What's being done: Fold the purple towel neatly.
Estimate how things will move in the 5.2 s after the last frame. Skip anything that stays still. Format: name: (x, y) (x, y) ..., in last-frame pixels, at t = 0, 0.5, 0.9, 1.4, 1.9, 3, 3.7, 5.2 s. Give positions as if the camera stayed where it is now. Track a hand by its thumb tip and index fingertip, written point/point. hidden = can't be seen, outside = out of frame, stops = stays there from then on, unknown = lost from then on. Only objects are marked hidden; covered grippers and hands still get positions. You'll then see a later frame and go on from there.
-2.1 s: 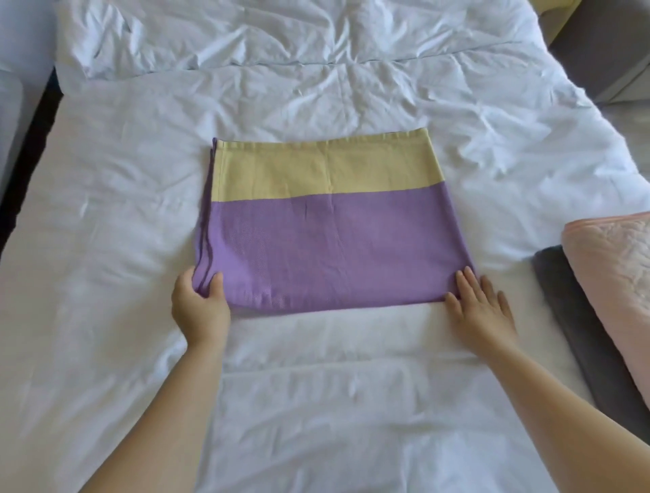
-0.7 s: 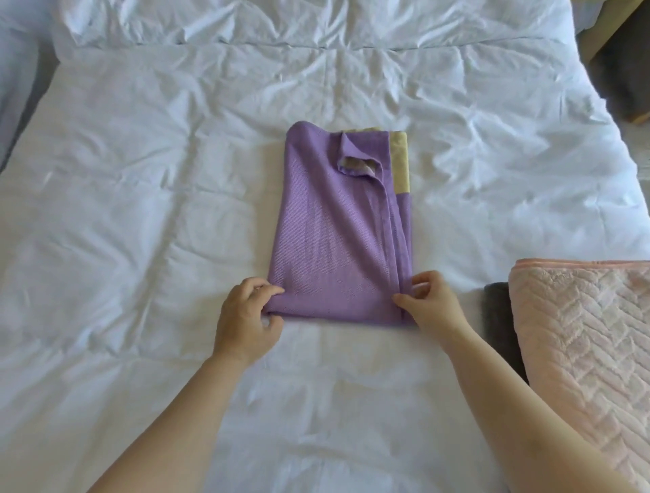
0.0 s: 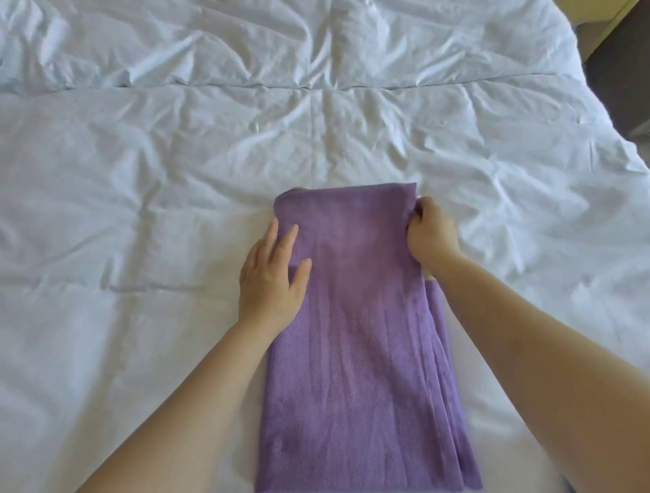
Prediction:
purple towel with yellow band: (357, 335) (355, 317) (361, 316) (360, 334) (360, 334) outside outside outside
left hand: (306, 259)/(292, 225) (308, 193)/(300, 197) (322, 190)/(295, 198) (321, 261)/(309, 228) (306, 385)/(288, 348) outside outside outside
right hand: (413, 215)/(405, 214) (375, 214)/(372, 203) (389, 198)/(414, 182) (376, 251)/(390, 218) (410, 368)/(427, 324) outside outside outside

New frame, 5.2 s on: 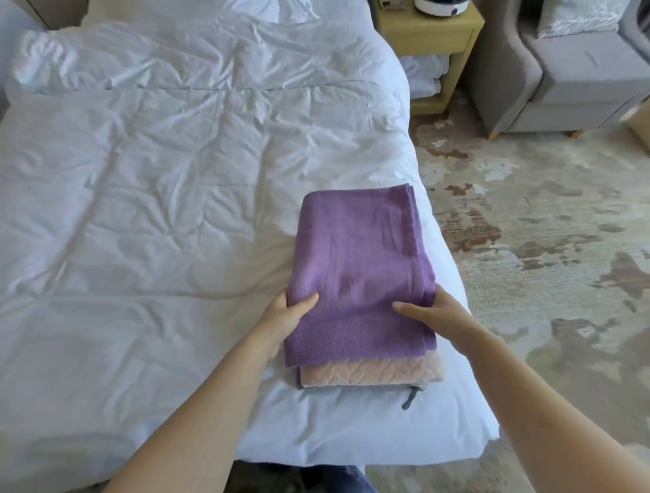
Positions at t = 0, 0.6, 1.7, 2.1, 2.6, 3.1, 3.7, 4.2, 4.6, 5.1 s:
purple towel with yellow band: (361, 274) (371, 302) (370, 287) (370, 287) (370, 287) (370, 287) (362, 289) (370, 285) (364, 284) (364, 284)
pink quilted towel: (371, 371) hidden hidden hidden hidden hidden hidden (337, 343) hidden hidden
dark grey towel: (355, 386) hidden hidden hidden hidden hidden hidden (347, 339) (318, 316) (318, 316)
left hand: (319, 294)/(315, 289) (318, 360)/(305, 320) (366, 307)/(350, 275) (354, 232)/(335, 208) (353, 240)/(336, 215) (386, 234)/(392, 207) (367, 217)/(350, 231) (320, 223)/(314, 245) (335, 224)/(339, 188) (337, 235)/(342, 209)
right hand: (392, 306)/(403, 289) (432, 357)/(451, 339) (391, 300)/(407, 269) (378, 224)/(391, 202) (382, 234)/(395, 212) (415, 304)/(449, 297) (423, 338)/(427, 341) (465, 285)/(469, 290) (432, 276)/(465, 260) (434, 302)/(464, 294)

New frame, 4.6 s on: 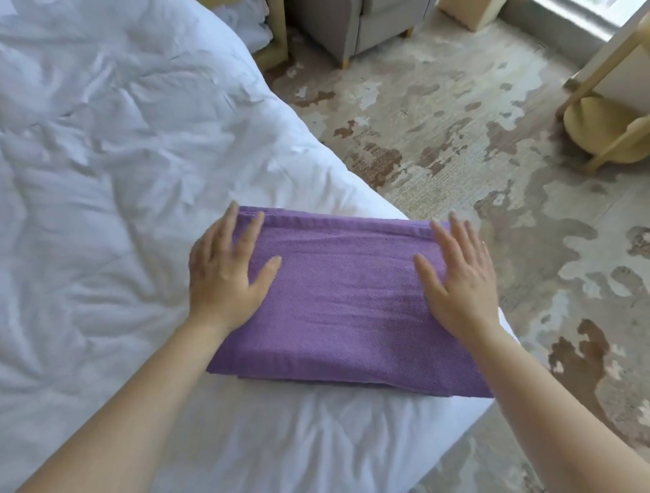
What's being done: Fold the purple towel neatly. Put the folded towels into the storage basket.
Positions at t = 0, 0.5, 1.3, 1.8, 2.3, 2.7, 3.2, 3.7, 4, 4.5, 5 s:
purple towel with yellow band: (350, 300) (350, 300) (371, 293) outside outside outside outside outside outside outside outside
pink quilted towel: hidden hidden (366, 393) (556, 299) outside outside outside outside outside outside outside
dark grey towel: (325, 382) (325, 382) (365, 406) outside outside outside outside outside outside outside outside
left hand: (276, 257)/(253, 209) (280, 260)/(266, 225) (272, 283)/(272, 281) (606, 193)/(488, 166) outside outside outside outside outside outside outside
right hand: (419, 255)/(438, 216) (422, 272)/(442, 245) (478, 283)/(471, 302) outside outside outside outside outside outside outside outside

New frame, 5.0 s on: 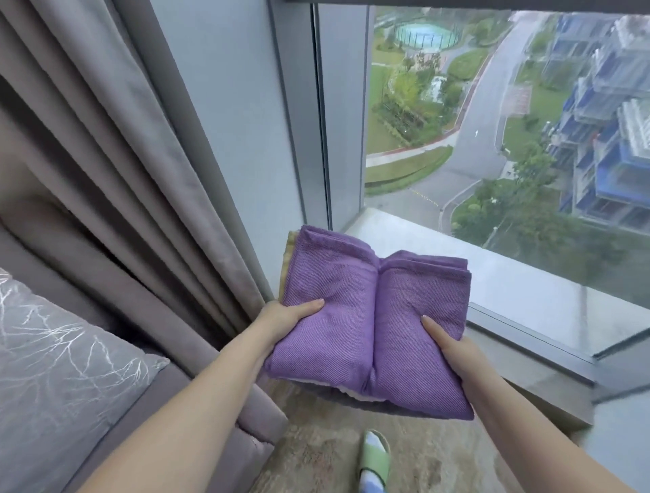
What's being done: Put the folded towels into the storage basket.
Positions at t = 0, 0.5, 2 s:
purple towel with yellow band: (374, 323) (372, 258) (350, 323)
pink quilted towel: (355, 394) (353, 299) hidden
dark grey towel: (353, 404) (349, 301) hidden
left hand: (326, 298)/(306, 302) (340, 238)/(330, 247) (332, 315)/(329, 290)
right hand: (424, 314)/(423, 326) (405, 254)/(409, 267) (364, 331)/(390, 326)

